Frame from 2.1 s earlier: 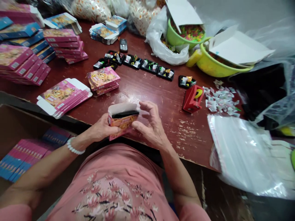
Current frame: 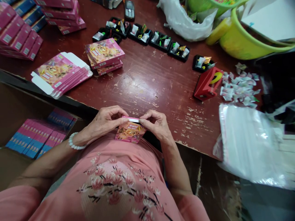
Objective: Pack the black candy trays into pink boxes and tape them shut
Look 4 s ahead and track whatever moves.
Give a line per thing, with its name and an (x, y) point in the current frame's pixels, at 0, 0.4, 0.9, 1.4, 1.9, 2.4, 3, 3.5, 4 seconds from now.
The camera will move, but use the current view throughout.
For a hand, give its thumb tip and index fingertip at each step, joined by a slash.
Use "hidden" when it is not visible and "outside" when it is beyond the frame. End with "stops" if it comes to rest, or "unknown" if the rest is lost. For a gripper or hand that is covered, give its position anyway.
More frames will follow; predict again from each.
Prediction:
pink printed candy box: (130, 130) (129, 130) (129, 130) (131, 129) (131, 128) (140, 101) (143, 97) (142, 96) (135, 95)
left hand: (128, 119)/(127, 118) (128, 117)/(125, 121) (130, 118)/(125, 122) (129, 121)/(129, 123) (126, 125)/(129, 124) (132, 103)/(136, 98) (136, 96)/(142, 95) (137, 94)/(143, 93) (135, 95)/(137, 91)
right hand: (139, 120)/(142, 121) (139, 122)/(140, 122) (139, 121)/(141, 123) (140, 122)/(142, 125) (141, 127)/(139, 127) (203, 102)/(204, 98) (216, 85)/(216, 90) (202, 96)/(198, 99) (138, 94)/(139, 86)

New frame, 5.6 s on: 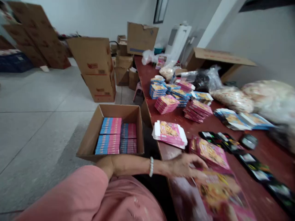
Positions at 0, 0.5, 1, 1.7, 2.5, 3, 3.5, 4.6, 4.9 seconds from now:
pink printed candy box: (222, 193) (213, 152) (214, 153) (216, 156) stops
pink printed candy box: (169, 131) (166, 130) (167, 129) (191, 201) (206, 220) outside outside outside outside
left hand: (207, 177)/(207, 166) (165, 141)/(165, 120) (170, 139)/(170, 120) (176, 190)/(196, 206) outside outside outside outside outside/(202, 216)

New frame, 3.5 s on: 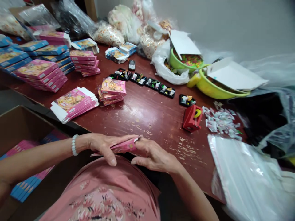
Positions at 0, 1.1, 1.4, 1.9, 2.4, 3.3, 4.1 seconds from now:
pink printed candy box: (121, 147) (134, 126) (130, 125) (129, 124) (132, 128) (128, 149) (127, 156)
left hand: (114, 165)/(140, 138) (134, 138)/(134, 122) (130, 133)/(125, 128) (126, 122)/(124, 126) (122, 124)/(124, 128) (122, 147)/(126, 133) (128, 144)/(128, 143)
right hand: (130, 160)/(124, 151) (128, 131)/(129, 130) (124, 127)/(127, 128) unknown

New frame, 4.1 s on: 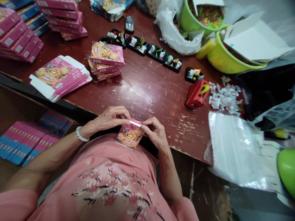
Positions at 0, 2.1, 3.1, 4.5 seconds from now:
pink printed candy box: (130, 134) (131, 135) (132, 137) (121, 103)
left hand: (130, 122)/(130, 122) (131, 124)/(129, 125) (129, 132)/(138, 130) (122, 73)/(125, 52)
right hand: (142, 124)/(142, 126) (195, 105)/(194, 112) (138, 131)/(142, 126) (122, 52)/(120, 49)

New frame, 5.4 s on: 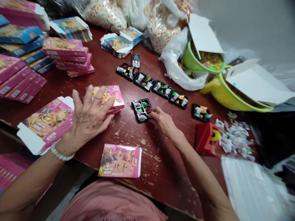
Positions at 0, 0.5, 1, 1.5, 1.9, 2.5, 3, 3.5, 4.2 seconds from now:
pink printed candy box: (120, 161) (122, 159) (122, 156) (115, 147) (118, 141) (126, 145) (133, 157) (129, 204) outside
black candy tray: (143, 110) (157, 135) (162, 145) (154, 131) (146, 149) (145, 159) (140, 172) (134, 188) (128, 205)
left hand: (111, 114)/(116, 98) (116, 181)/(125, 143) (122, 172)/(123, 140) (118, 172)/(121, 131) (119, 157)/(122, 126) (118, 158)/(129, 129) (125, 164)/(135, 134) (125, 209)/(123, 170) (123, 202)/(122, 190)
right hand: (151, 119)/(148, 118) (153, 138)/(161, 125) (149, 162)/(141, 151) (150, 141)/(161, 122) (144, 163)/(155, 135) (138, 166)/(142, 134) (140, 160)/(139, 154) (139, 199)/(150, 180) (142, 206)/(143, 199)

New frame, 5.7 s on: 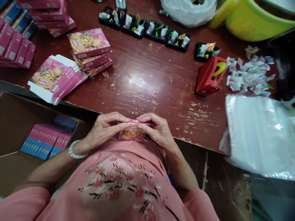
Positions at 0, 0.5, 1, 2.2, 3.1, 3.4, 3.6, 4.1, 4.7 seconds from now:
pink printed candy box: (133, 131) (132, 130) (138, 102) (136, 103) (141, 107) (143, 112) (144, 113) (145, 104) (148, 107)
left hand: (128, 126)/(130, 122) (129, 127)/(129, 122) (133, 102)/(139, 98) (134, 102)/(134, 88) (139, 104)/(143, 91) (141, 108)/(148, 96) (143, 110)/(150, 98) (143, 103)/(149, 87) (144, 104)/(156, 90)
right hand: (138, 125)/(139, 122) (136, 128)/(133, 123) (145, 103)/(138, 100) (138, 98)/(136, 99) (143, 95)/(144, 99) (150, 100)/(150, 105) (155, 100)/(154, 106) (151, 94)/(151, 100) (156, 95)/(157, 102)

